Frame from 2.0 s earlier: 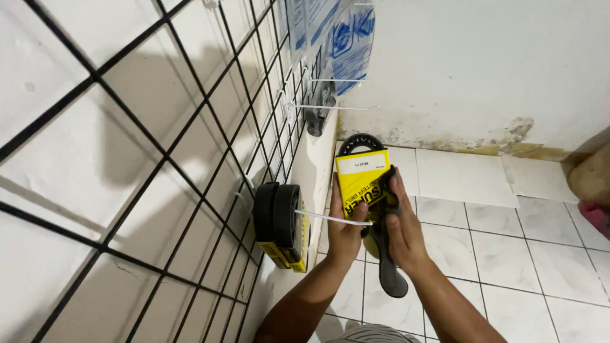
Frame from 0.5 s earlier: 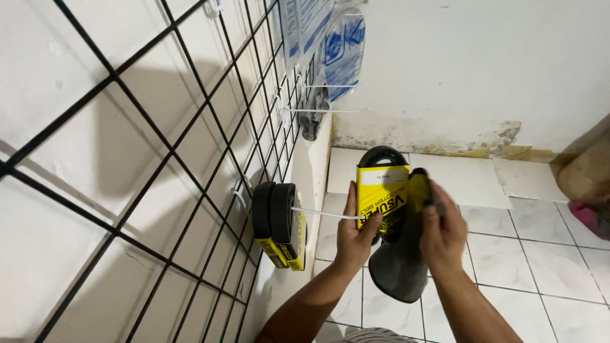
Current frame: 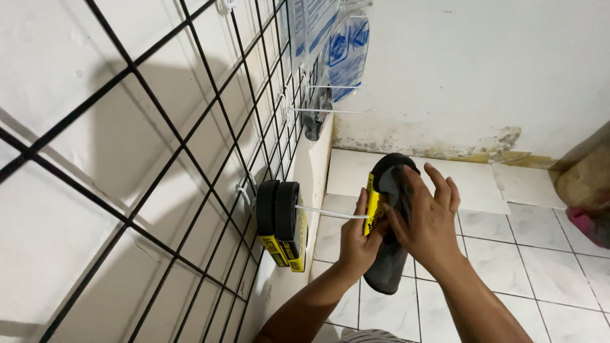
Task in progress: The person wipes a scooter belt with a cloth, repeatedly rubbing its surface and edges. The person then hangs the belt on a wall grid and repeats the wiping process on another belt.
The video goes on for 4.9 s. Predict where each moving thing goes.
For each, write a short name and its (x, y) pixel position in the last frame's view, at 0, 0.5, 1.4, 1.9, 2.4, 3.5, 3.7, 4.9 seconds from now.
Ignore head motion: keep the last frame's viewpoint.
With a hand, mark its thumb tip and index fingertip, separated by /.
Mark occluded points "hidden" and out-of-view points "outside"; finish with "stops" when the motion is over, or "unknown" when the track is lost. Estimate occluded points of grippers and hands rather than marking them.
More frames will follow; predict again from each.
scooter belt in yellow sleeve: (380, 195) (382, 193) (350, 184) (357, 182) (376, 196) (400, 177) (404, 173) (381, 136)
gray and yellow cloth: (390, 238) (391, 243) (380, 267) (375, 236) (381, 274) (400, 260) (404, 253) (410, 214)
left hand: (384, 224)/(362, 190) (382, 223)/(362, 189) (352, 206)/(321, 179) (359, 209)/(329, 178) (371, 223)/(347, 187) (383, 232)/(363, 185) (389, 226)/(368, 180) (382, 187)/(351, 144)
right hand: (384, 205)/(406, 168) (390, 197)/(397, 174) (405, 221)/(401, 208) (389, 229)/(391, 198) (390, 234)/(388, 218) (409, 216)/(413, 201) (414, 211)/(415, 198) (406, 179)/(397, 169)

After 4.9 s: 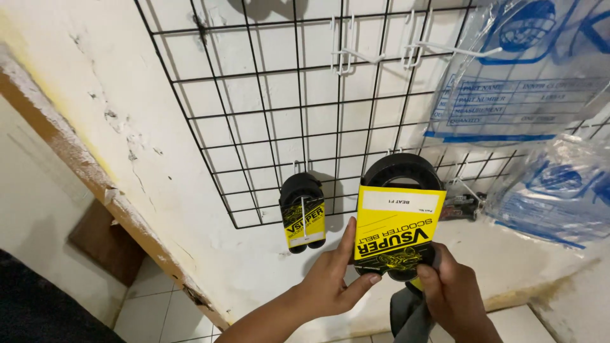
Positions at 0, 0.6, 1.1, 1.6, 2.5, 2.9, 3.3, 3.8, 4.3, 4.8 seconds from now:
scooter belt in yellow sleeve: (397, 220) (415, 197) (432, 119) (423, 56) (388, 79) (392, 91) (410, 100) (313, 165) stops
scooter belt in yellow sleeve: (304, 217) (304, 217) (304, 217) (304, 217) (304, 217) (304, 217) (304, 217) (304, 217) (374, 315) (366, 317)
gray and yellow cloth: (410, 313) (428, 302) (440, 258) (439, 200) (421, 203) (415, 205) (441, 208) (468, 279) (405, 327) outside
left hand: (374, 277)/(353, 218) (387, 265)/(357, 201) (382, 187)/(345, 127) (372, 118)/(338, 58) (359, 126)/(317, 86) (358, 136)/(322, 96) (361, 143)/(316, 110) (357, 328)/(345, 309) outside/(351, 332) outside/(350, 335)
right hand: (422, 270)/(420, 253) (430, 243)/(422, 229) (419, 163)/(418, 167) (410, 84)/(408, 99) (371, 94)/(371, 117) (368, 106)/(367, 122) (391, 108)/(390, 119) (468, 293)/(470, 291) (388, 314)/(377, 287) (384, 318)/(372, 297)

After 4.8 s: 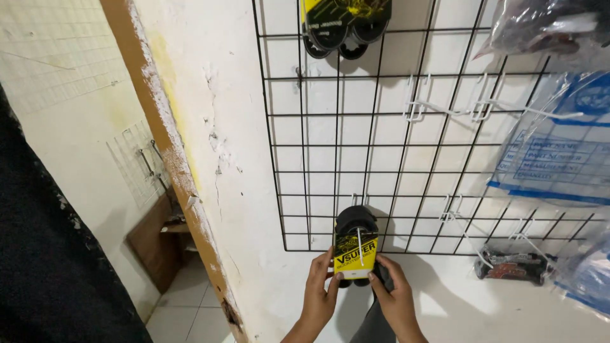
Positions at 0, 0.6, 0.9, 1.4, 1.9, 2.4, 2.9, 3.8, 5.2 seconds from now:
scooter belt in yellow sleeve: (356, 252) (348, 225) (347, 234) (363, 279) (370, 306) (388, 335) (394, 238) (378, 141) (412, 110)
gray and yellow cloth: (376, 319) (353, 290) (355, 300) (370, 330) outside outside (393, 321) (366, 238) (420, 190)
left hand: (340, 276)/(334, 247) (331, 241)/(320, 212) (330, 245)/(320, 217) (342, 279)/(333, 251) (347, 299)/(335, 269) (361, 320)/(351, 289) (370, 265)/(373, 235) (365, 184)/(373, 162) (422, 145)/(436, 158)
right hand: (370, 277)/(376, 258) (363, 236)/(368, 218) (365, 240)/(370, 221) (383, 273)/(386, 255) (390, 294)/(392, 275) (410, 314)/(415, 292) (426, 288)/(438, 267) (400, 216)/(412, 204) (378, 184)/(391, 171)

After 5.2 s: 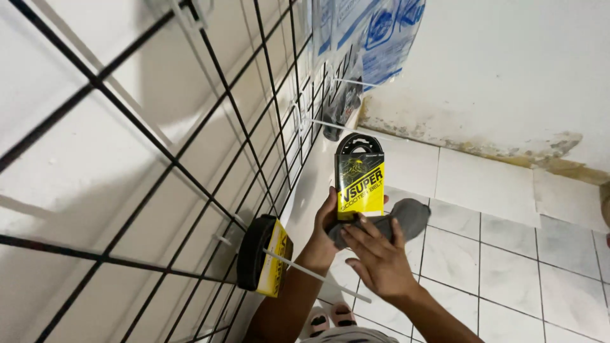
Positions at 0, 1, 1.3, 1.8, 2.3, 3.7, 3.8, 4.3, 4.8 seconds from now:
scooter belt in yellow sleeve: (360, 184) (392, 204) (392, 199) (394, 201) (399, 226) (378, 196) (373, 184) (368, 188) (382, 191)
gray and yellow cloth: (393, 225) (381, 219) (370, 239) (374, 236) (403, 238) (369, 216) (354, 228) (367, 236) (387, 231)
left hand: (335, 178)/(367, 181) (361, 198)/(384, 211) (368, 200)/(386, 212) (368, 197)/(388, 210) (375, 211)/(393, 231) (349, 191)/(369, 200) (344, 184)/(369, 196) (339, 194)/(363, 202) (355, 198)/(379, 195)
right hand: (346, 260)/(341, 233) (374, 221)/(380, 190) (357, 249)/(359, 220) (367, 248)/(369, 219) (403, 244)/(400, 221) (371, 212)/(365, 189) (362, 233)/(348, 213) (363, 240)/(352, 222) (394, 237)/(385, 216)

